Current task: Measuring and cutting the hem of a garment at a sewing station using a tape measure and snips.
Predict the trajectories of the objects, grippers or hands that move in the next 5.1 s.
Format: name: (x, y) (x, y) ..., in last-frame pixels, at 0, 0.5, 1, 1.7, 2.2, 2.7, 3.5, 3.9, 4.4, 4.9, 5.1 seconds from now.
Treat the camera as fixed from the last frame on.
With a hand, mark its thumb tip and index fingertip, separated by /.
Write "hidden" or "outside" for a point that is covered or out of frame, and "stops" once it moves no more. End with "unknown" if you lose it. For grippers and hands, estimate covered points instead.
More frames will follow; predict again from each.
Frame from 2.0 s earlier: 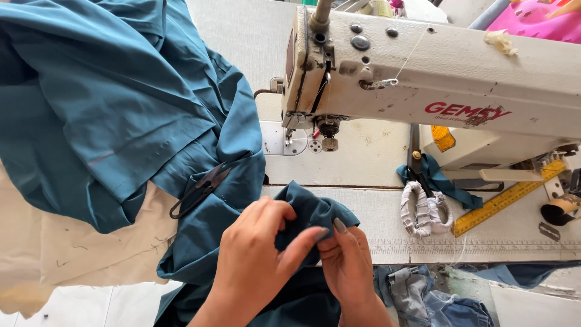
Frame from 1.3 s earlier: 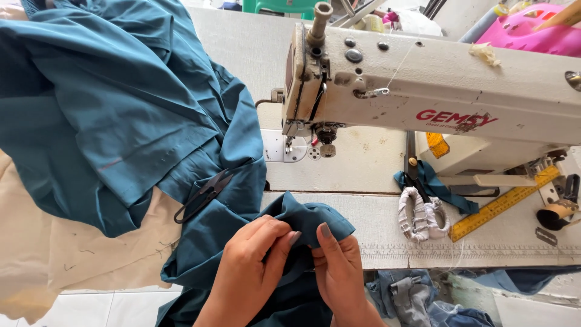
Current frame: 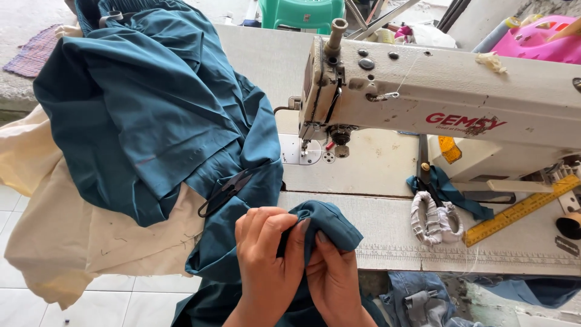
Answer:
teal trousers: (238, 205) (229, 212) (225, 215) (254, 188) (263, 221) (233, 221) (223, 221) (239, 224) (225, 221) (218, 226) (213, 225)
left hand: (301, 220)/(296, 224) (300, 215)/(297, 220) (303, 251)/(283, 219) (257, 204)/(269, 197) (272, 169)/(275, 163) (306, 243)/(308, 242) (285, 241)/(280, 251) (228, 194)/(232, 200) (312, 215)/(312, 209) (305, 226)/(300, 221) (293, 217)/(286, 224)
right hand: (320, 237)/(318, 215) (330, 244)/(327, 219) (324, 241)/(335, 222) (343, 235)/(364, 218) (316, 226)/(306, 225) (318, 239)/(309, 230) (321, 245)/(311, 241) (335, 231)/(322, 230) (335, 224)/(332, 224) (321, 235)/(323, 219) (306, 237)/(317, 213)

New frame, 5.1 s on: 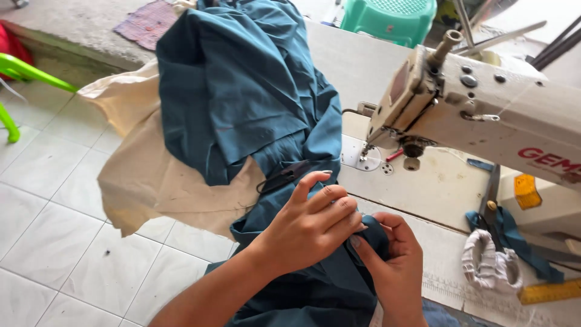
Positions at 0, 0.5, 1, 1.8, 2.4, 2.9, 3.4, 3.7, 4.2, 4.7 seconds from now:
teal trousers: (274, 202) (275, 209) (277, 209) (297, 198) (298, 201) (298, 201) (296, 202) (314, 190) (295, 201) (292, 201)
left hand: (359, 214)/(349, 219) (281, 121)/(263, 81) unknown
right hand: (353, 241)/(370, 221) (347, 226)/(354, 219) (363, 225)/(369, 213) (385, 247)/(382, 234) (397, 262)/(380, 263) (387, 279)/(373, 252) (386, 256)/(367, 245) (398, 250)/(376, 235) (395, 250)/(398, 223) (393, 234)/(390, 221)

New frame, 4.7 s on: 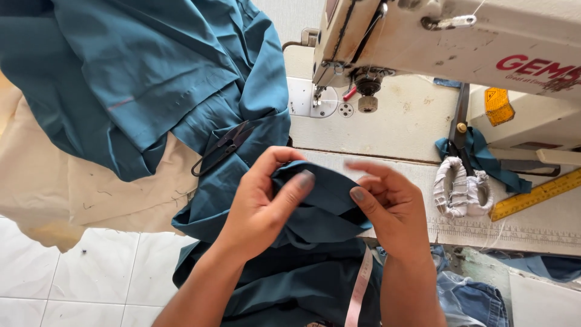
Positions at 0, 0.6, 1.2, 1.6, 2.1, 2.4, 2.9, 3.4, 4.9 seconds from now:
teal trousers: (227, 182) (232, 177) (232, 179) (231, 180) (232, 179) (229, 180) (211, 184) (229, 179) (232, 178)
left hand: (306, 180)/(306, 168) (317, 181)/(317, 152) (327, 205)/(326, 163) (319, 200)/(314, 155) (326, 203)/(317, 216) (321, 195)/(317, 201) (267, 174)/(290, 177) (340, 196)/(342, 184) (344, 233)/(348, 224)
right hand: (355, 190)/(351, 174) (336, 202)/(342, 191) (363, 182)/(350, 178) (364, 186)/(337, 172) (354, 195)/(361, 199) (358, 202)/(366, 206) (357, 185)/(364, 189) (373, 182)/(370, 181) (378, 213)/(356, 217)

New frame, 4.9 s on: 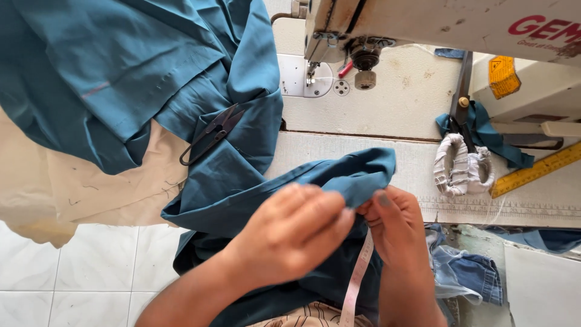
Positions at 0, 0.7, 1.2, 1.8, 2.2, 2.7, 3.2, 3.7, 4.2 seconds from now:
teal trousers: (222, 165) (215, 169) (207, 167) (223, 168) (222, 168) (219, 172) (219, 170) (209, 169) (221, 165)
left hand: (343, 219)/(347, 210) (299, 190)/(293, 193) (256, 163)/(266, 165) (335, 169)/(324, 178) (337, 167)/(327, 174) (342, 180)/(320, 159) (297, 176)/(308, 169) (296, 139)/(294, 117) (305, 181)/(306, 192)
right hand: (378, 195)/(355, 200) (353, 195)/(338, 190) (372, 175)/(357, 178) (352, 187)/(350, 172) (362, 193)/(362, 163) (379, 163)/(381, 158) (405, 174)/(404, 171) (336, 176)/(334, 173) (326, 199)/(332, 199)

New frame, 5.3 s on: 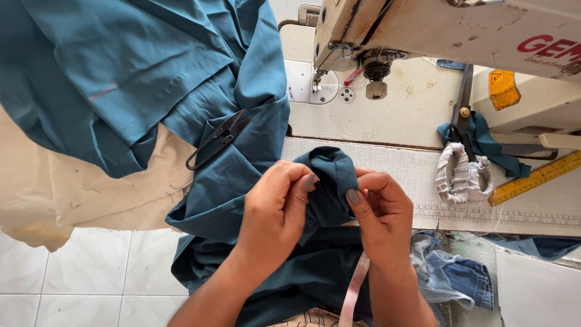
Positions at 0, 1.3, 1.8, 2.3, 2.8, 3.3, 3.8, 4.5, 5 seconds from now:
teal trousers: (225, 171) (224, 175) (220, 173) (226, 165) (223, 174) (214, 175) (226, 174) stops
left hand: (311, 181)/(317, 185) (300, 184)/(290, 177) (298, 195)/(324, 188) (310, 221)/(299, 209) (314, 211)/(312, 212) (312, 201)/(306, 177) (341, 200)/(328, 211) (336, 191)/(331, 189) (328, 214)/(330, 210)
right hand: (349, 193)/(350, 192) (362, 188)/(353, 184) (366, 217)/(364, 219) (350, 207)/(335, 199) (341, 224)/(327, 207) (335, 216)/(333, 197) (359, 209)/(358, 187) (344, 211)/(339, 195) (341, 218)/(338, 206)

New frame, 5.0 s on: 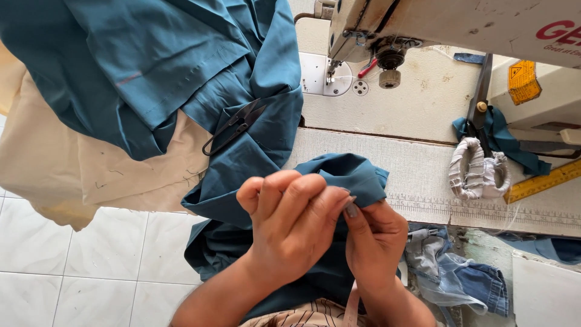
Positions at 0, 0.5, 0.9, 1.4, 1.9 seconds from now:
teal trousers: (239, 160) (238, 161) (273, 142) (238, 157) (239, 157)
left hand: (337, 197)/(339, 194) (330, 192)/(327, 196) (258, 141)/(266, 144) (339, 176)/(324, 181) (337, 167)/(318, 171)
right hand: (350, 207)/(347, 196) (335, 197)/(332, 194) (365, 176)/(358, 173) (363, 183)/(364, 171) (357, 194)/(353, 179)

